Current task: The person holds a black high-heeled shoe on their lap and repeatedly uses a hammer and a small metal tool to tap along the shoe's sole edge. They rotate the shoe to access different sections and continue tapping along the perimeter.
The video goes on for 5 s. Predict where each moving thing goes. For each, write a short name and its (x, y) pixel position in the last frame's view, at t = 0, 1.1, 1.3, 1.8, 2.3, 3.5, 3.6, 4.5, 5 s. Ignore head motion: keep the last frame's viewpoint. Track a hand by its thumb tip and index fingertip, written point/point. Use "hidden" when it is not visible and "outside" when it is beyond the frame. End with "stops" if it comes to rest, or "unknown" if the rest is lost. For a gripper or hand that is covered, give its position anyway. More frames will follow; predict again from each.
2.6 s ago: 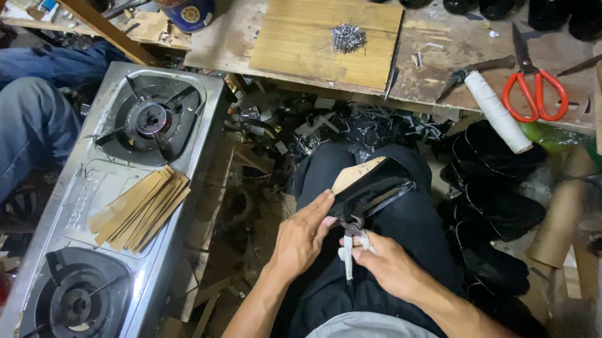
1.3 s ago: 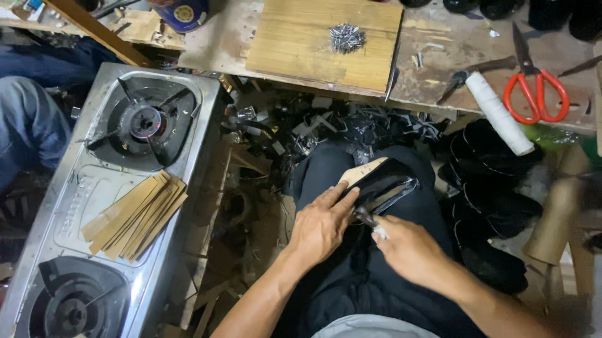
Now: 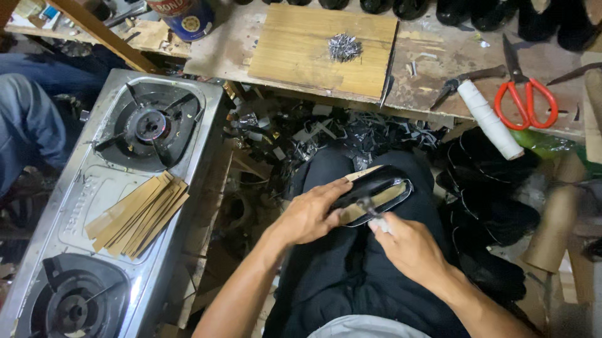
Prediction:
black shoe on a wooden last: (369, 196) (369, 194) (366, 196) (367, 193) (366, 191) (376, 167) (371, 180) (377, 188) (377, 184)
metal pincers with white handles: (375, 217) (366, 221) (373, 242) (359, 229) (351, 224) (383, 246) (386, 242) (373, 226) (379, 229)
left hand: (338, 215)/(344, 183) (338, 213)/(335, 190) (336, 225)/(334, 189) (335, 224)/(332, 188) (332, 225)/(332, 187) (360, 187)/(349, 160) (342, 203)/(336, 180) (341, 221)/(351, 190) (361, 204)/(363, 177)
right hand: (374, 229)/(379, 227) (368, 235)/(376, 234) (363, 242)/(370, 228) (357, 233)/(363, 227) (356, 239)/(366, 235) (380, 255)/(375, 253) (383, 250)/(379, 251) (377, 238)/(379, 221) (374, 239)/(371, 241)

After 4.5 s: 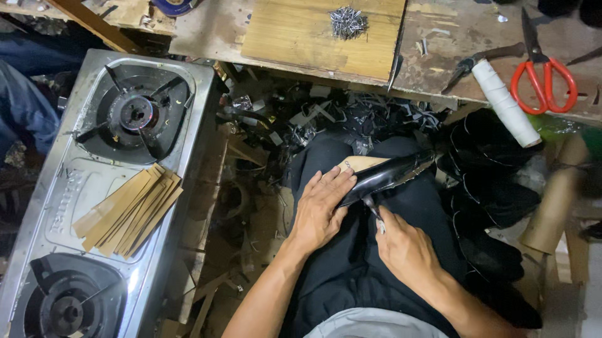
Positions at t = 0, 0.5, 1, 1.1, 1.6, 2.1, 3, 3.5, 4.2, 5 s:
black shoe on a wooden last: (381, 176) (382, 172) (387, 171) (389, 165) (390, 171) (393, 171) (391, 164) (371, 166) (376, 161) (375, 193)
metal pincers with white handles: (376, 214) (382, 217) (393, 197) (391, 199) (405, 204) (404, 205) (404, 184) (401, 183) (382, 208) (473, 181)
left hand: (344, 210)/(354, 178) (364, 193)/(367, 164) (365, 191)/(371, 161) (372, 182)/(374, 155) (374, 192)/(379, 158) (389, 180)/(386, 154) (371, 182)/(378, 144) (321, 190)/(322, 164) (325, 183)/(330, 162) (312, 195)/(326, 176)
right hand: (380, 227)/(382, 209) (377, 227)/(372, 228) (400, 214)/(399, 184) (395, 212)/(396, 186) (404, 215)/(402, 218) (405, 213)/(403, 195) (400, 188)/(406, 193) (394, 191)/(401, 196) (373, 205)/(380, 192) (456, 178)/(454, 175)

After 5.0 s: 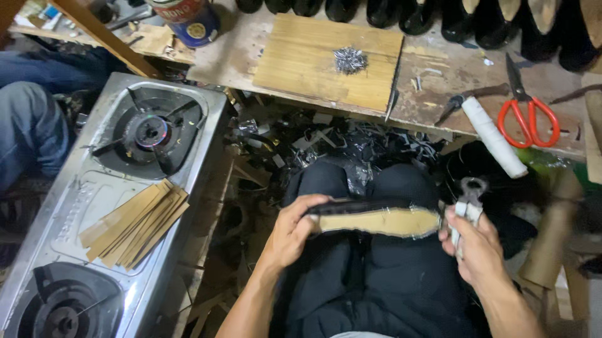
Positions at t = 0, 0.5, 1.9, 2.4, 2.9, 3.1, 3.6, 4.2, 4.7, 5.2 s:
black shoe on a wooden last: (373, 219) (356, 219) (299, 172) (362, 268) (366, 267) (371, 268) (376, 272) (379, 276) (378, 278) (374, 278)
metal pincers with white handles: (467, 212) (382, 210) (346, 192) (417, 248) (403, 242) (403, 247) (395, 236) (401, 235) (404, 252) (390, 256)
left hand: (312, 218)/(326, 201) (291, 202)/(287, 170) (267, 199)/(263, 170) (362, 248)/(345, 205) (366, 242)/(347, 197) (374, 238)/(357, 200) (378, 240)/(375, 202) (386, 239)/(379, 204) (380, 234)/(378, 208) (376, 232)/(376, 214)
right hand: (450, 208)/(448, 206) (397, 250)/(364, 229) (336, 225)/(330, 184) (410, 248)/(401, 244) (396, 248)/(389, 234) (403, 259)/(396, 239) (420, 261)/(395, 217) (431, 261)/(411, 223) (403, 263)/(398, 237) (388, 265)/(397, 230)

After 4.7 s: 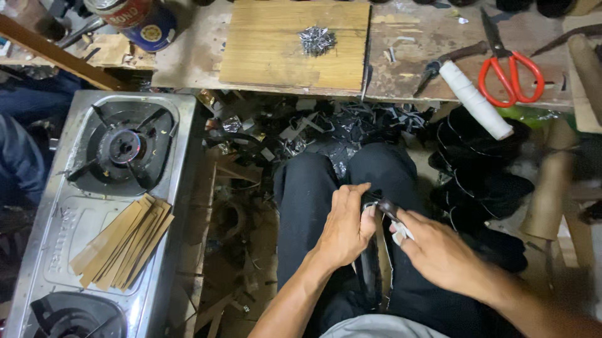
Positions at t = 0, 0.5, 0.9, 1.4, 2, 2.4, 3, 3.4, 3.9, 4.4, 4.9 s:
black shoe on a wooden last: (374, 255) (370, 256) (372, 255) (373, 259) (369, 255) (359, 251) (322, 191) (326, 192) (328, 197) (325, 194) (356, 183)
metal pincers with white handles: (398, 225) (383, 232) (384, 231) (390, 231) (382, 233) (379, 243) (336, 201) (341, 222) (340, 237) (368, 264) (382, 269)
left hand: (371, 211)/(366, 185) (366, 210)/(365, 191) (366, 209)/(365, 194) (362, 212)/(364, 197) (338, 191)/(354, 197) (323, 189)/(338, 189) (317, 200)/(307, 174) (314, 208)/(310, 183) (315, 216)/(313, 196) (284, 209)/(290, 192) (327, 212)/(312, 176)
right hand: (398, 236)/(390, 211) (384, 241)/(389, 204) (396, 248)/(393, 210) (389, 242)/(397, 244) (382, 249)/(392, 245) (371, 248)/(376, 246) (366, 224)/(349, 186) (348, 234)/(337, 206) (340, 253)/(335, 239) (382, 270)/(365, 243) (390, 276)/(382, 249)

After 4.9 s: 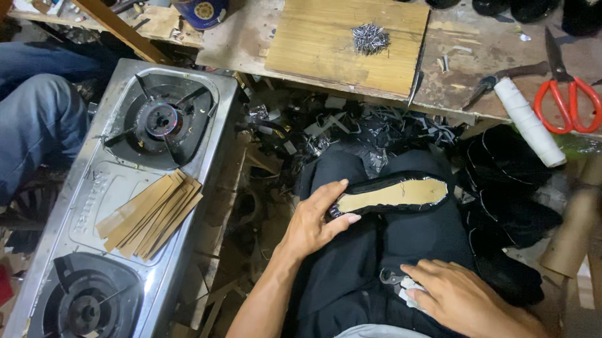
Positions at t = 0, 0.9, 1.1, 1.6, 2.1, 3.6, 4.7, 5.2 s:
hammer with white-wrapped handle: (523, 113) (511, 99) (521, 240) (419, 260) (380, 246) (391, 210) (394, 218) (553, 278)
left hand: (354, 220)/(345, 181) (352, 217)/(334, 177) (352, 218)/(332, 179) (352, 219)/(335, 182) (352, 217)/(336, 181) (362, 214)/(339, 177) (362, 213)/(340, 179) (373, 201)/(376, 166)
right hand: (408, 294)/(402, 264) (507, 123)/(525, 95) (474, 240)/(473, 223) (367, 242)/(367, 213) (375, 248)/(374, 221) (392, 239)/(396, 208) (396, 246)/(400, 222) (481, 258)/(475, 245)

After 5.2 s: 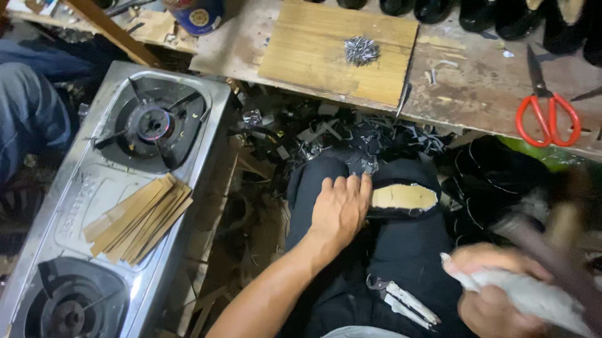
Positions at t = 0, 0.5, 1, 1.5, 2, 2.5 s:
black shoe on a wooden last: (388, 198) (386, 207) (386, 207) (386, 209) (376, 202) (378, 206)
hammer with white-wrapped handle: (527, 286) (437, 225) (469, 229) (493, 198) (505, 128) (505, 128)
left hand: (362, 208)/(365, 174) (358, 207)/(364, 183) (357, 209)/(364, 183) (358, 210)/(365, 183) (342, 230)/(328, 187) (345, 235)/(329, 191)
right hand: (462, 266)/(457, 253) (425, 244)/(440, 238) (446, 235)/(451, 230) (476, 209)/(484, 199) (454, 184)/(460, 165) (409, 306)/(405, 268)

